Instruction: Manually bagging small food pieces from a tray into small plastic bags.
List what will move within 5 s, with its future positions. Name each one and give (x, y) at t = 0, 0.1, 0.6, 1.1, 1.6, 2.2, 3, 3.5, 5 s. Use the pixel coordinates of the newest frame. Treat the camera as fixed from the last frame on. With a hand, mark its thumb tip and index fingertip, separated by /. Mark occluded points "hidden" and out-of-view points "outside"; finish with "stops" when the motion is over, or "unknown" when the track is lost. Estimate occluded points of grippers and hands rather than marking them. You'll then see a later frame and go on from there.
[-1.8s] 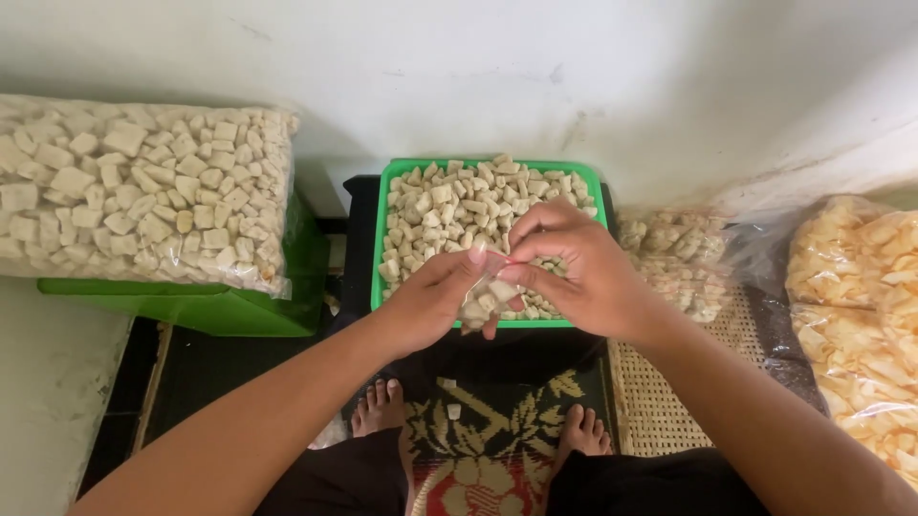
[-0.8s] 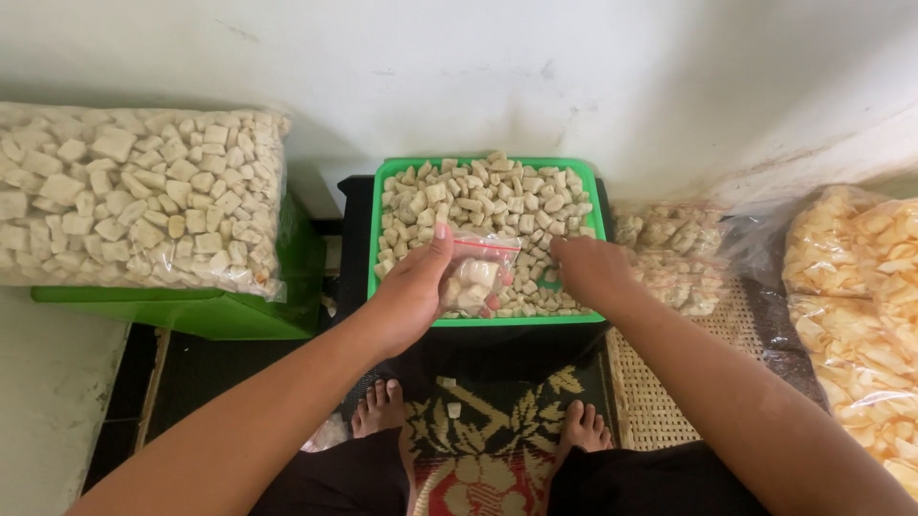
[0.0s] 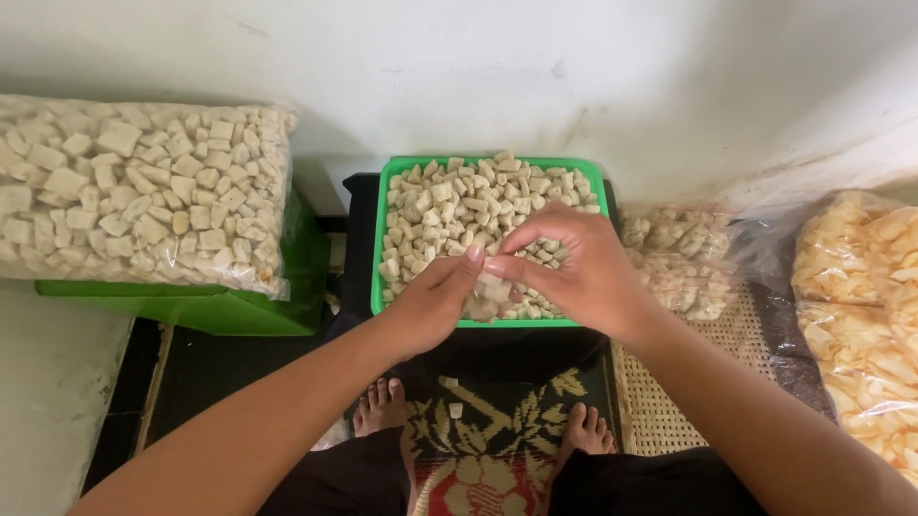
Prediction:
small clear zip bag: (488, 292) (488, 292) (481, 310) (479, 302) (472, 275) (478, 283) (487, 295) (488, 286) (491, 283)
left hand: (478, 250)/(512, 282) (479, 248)/(514, 295) (475, 245)/(490, 302) (457, 234)/(500, 281) (433, 223)/(491, 256) (457, 238)/(511, 251) (474, 248)/(514, 267) (486, 233)/(521, 279) (467, 238)/(508, 266)
right hand: (497, 266)/(504, 258) (497, 264)/(497, 264) (478, 292)/(476, 292) (475, 277)/(466, 280) (561, 293)/(549, 274) (554, 247)/(547, 236) (502, 285)/(504, 289) (551, 210)/(547, 212) (539, 226)/(519, 221)

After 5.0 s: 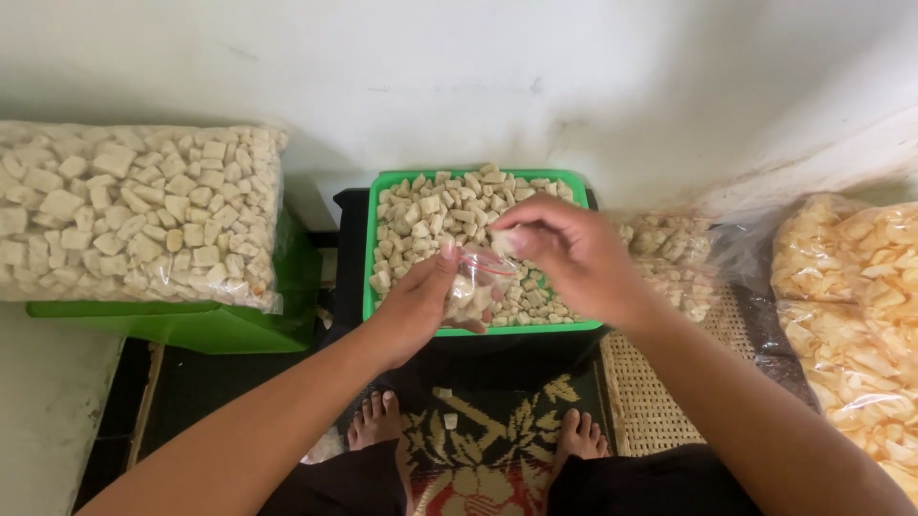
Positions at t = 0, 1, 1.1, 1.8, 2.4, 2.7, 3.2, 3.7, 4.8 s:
small clear zip bag: (476, 287) (473, 294) (473, 294) (466, 300) (471, 305) (467, 305) (466, 310) (459, 282) (459, 278)
beige food piece: (505, 241) (499, 260) (492, 267) hidden hidden hidden hidden hidden hidden
left hand: (450, 244)/(492, 270) (457, 251)/(492, 255) (458, 250)/(493, 255) (446, 246)/(490, 258) (456, 256)/(492, 279) (466, 256)/(492, 276) (462, 262)/(485, 292) (425, 236)/(465, 270) (426, 238)/(480, 255)
right hand: (517, 229)/(499, 225) (505, 261)/(500, 247) (499, 271)/(498, 253) (474, 303)/(464, 276) (488, 270)/(476, 269) (483, 284)/(475, 270) (491, 293)/(472, 285) (546, 238)/(537, 228) (525, 259)/(522, 253)

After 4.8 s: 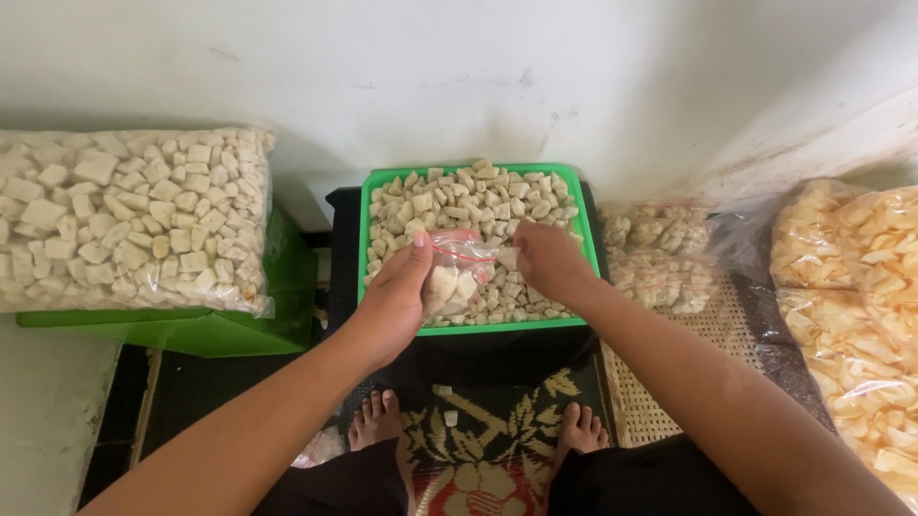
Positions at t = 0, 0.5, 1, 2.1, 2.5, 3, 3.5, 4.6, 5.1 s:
small clear zip bag: (455, 274) (457, 273) (460, 277) (471, 277) (472, 280) (489, 272) (592, 241) (683, 309) (685, 283)
left hand: (420, 234)/(476, 250) (419, 233)/(470, 253) (441, 240)/(482, 242) (460, 255)/(459, 254) (466, 263)/(462, 261) (482, 249)/(475, 244) (589, 222)/(572, 224) (580, 409)/(589, 420) (542, 411)/(544, 411)
right hand: (523, 253)/(520, 247) (499, 271)/(493, 266) (495, 237)/(483, 218) (491, 262)/(486, 251) (488, 264)/(485, 263) (523, 259)/(518, 258) (608, 243)/(630, 180) (667, 324)/(685, 314) (660, 361)/(645, 355)

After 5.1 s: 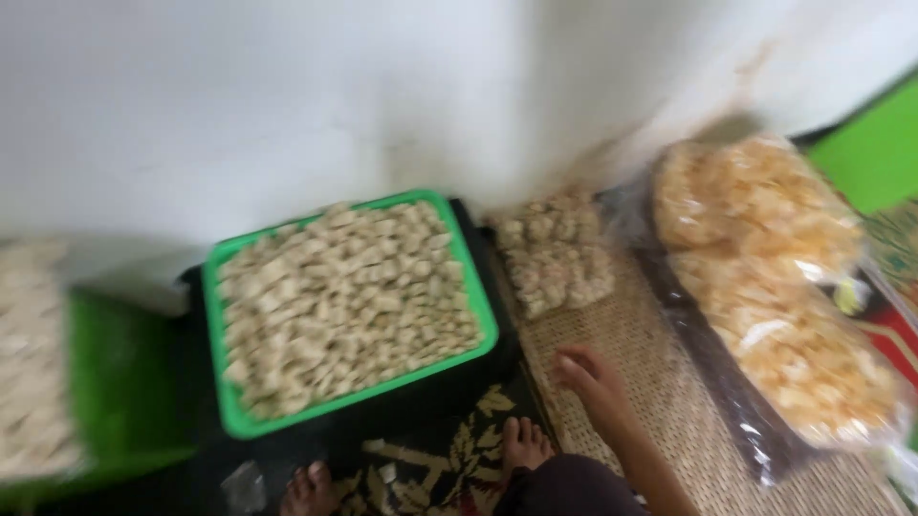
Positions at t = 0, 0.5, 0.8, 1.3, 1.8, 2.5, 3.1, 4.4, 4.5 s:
small clear zip bag: hidden hidden hidden hidden outside outside outside (185, 376) (185, 378)
left hand: (468, 430)/(473, 427) outside outside outside outside outside outside (191, 382)/(183, 404) (189, 380)/(188, 401)

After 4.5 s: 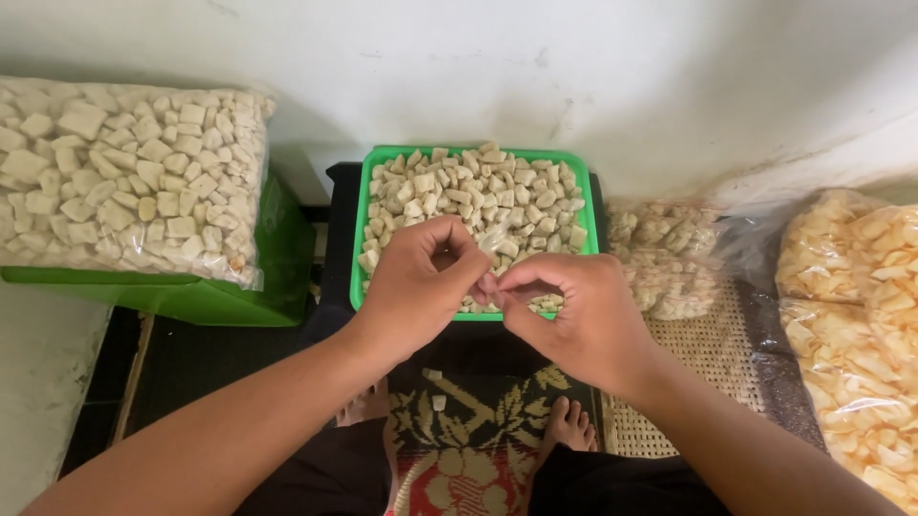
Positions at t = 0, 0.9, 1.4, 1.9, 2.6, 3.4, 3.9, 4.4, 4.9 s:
small clear zip bag: (492, 261) (495, 288) (464, 350) (468, 329) (494, 384) (396, 215) (415, 275) (434, 282) (416, 257)
left hand: (492, 263)/(487, 280) (489, 280)/(490, 285) (497, 300)/(519, 280) (508, 368)/(497, 358) (514, 440)/(504, 399) (444, 210)/(418, 186) (454, 288)/(442, 263) (470, 310)/(467, 276) (460, 281)/(451, 247)
right hand: (496, 294)/(489, 292) (527, 292)/(513, 277) (491, 327)/(502, 337) (512, 375)/(472, 353) (525, 468)/(515, 437) (465, 245)/(452, 221) (460, 198)/(454, 181) (473, 234)/(452, 237) (466, 271)/(458, 253)

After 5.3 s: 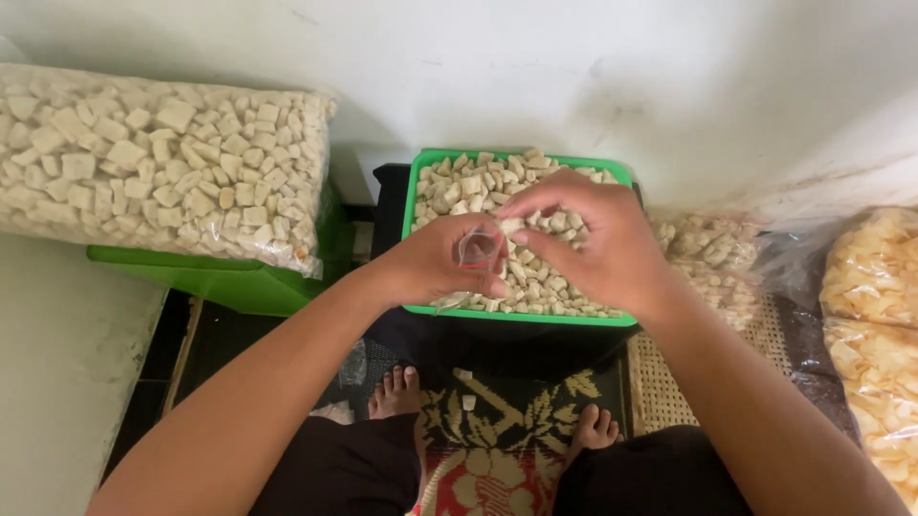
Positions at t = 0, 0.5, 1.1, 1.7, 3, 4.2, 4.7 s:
small clear zip bag: (470, 265) (459, 232) (461, 239) (466, 245) (480, 274) (483, 244) (494, 262)
left hand: (509, 294)/(501, 262) (491, 266)/(508, 207) (500, 259)/(503, 218) (505, 263)/(507, 224) (528, 297)/(525, 262) (447, 188)/(514, 224) (488, 210)/(528, 247)
right hand: (523, 229)/(507, 208) (532, 249)/(519, 237) (527, 268)/(513, 266) (508, 261)/(507, 239) (497, 245)/(516, 304) (537, 267)/(536, 255) (539, 215)/(539, 199)

